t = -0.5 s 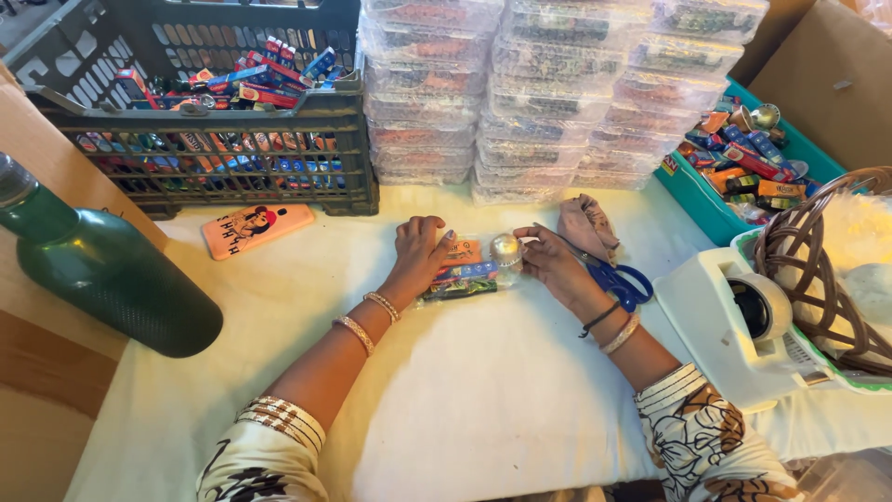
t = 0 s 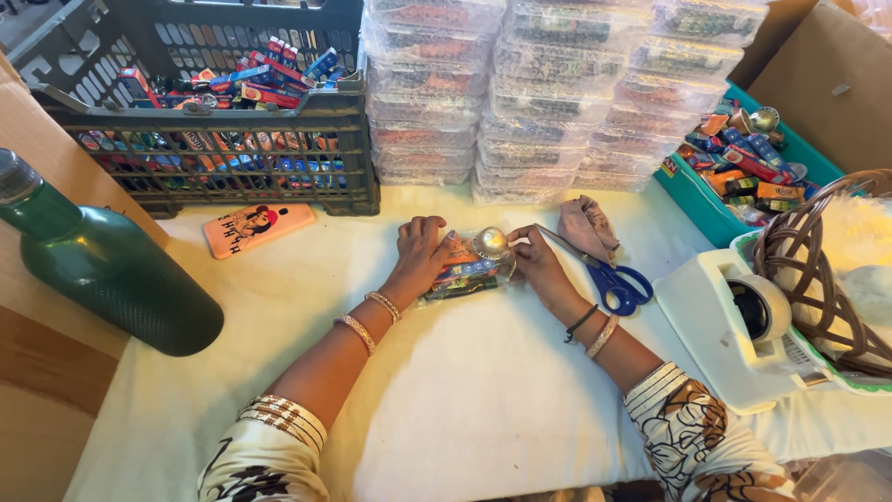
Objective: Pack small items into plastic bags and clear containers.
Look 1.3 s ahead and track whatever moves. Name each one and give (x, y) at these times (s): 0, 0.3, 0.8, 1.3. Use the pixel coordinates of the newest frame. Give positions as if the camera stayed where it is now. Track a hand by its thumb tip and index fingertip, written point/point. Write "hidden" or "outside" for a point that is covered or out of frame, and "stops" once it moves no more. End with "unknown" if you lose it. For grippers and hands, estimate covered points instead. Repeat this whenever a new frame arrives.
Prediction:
left hand: (452, 238)/(444, 224) (453, 237)/(445, 224) (474, 256)/(473, 244) (476, 259)/(478, 237)
right hand: (508, 251)/(511, 240) (508, 255)/(508, 244) (511, 257)/(499, 255) (516, 267)/(497, 248)

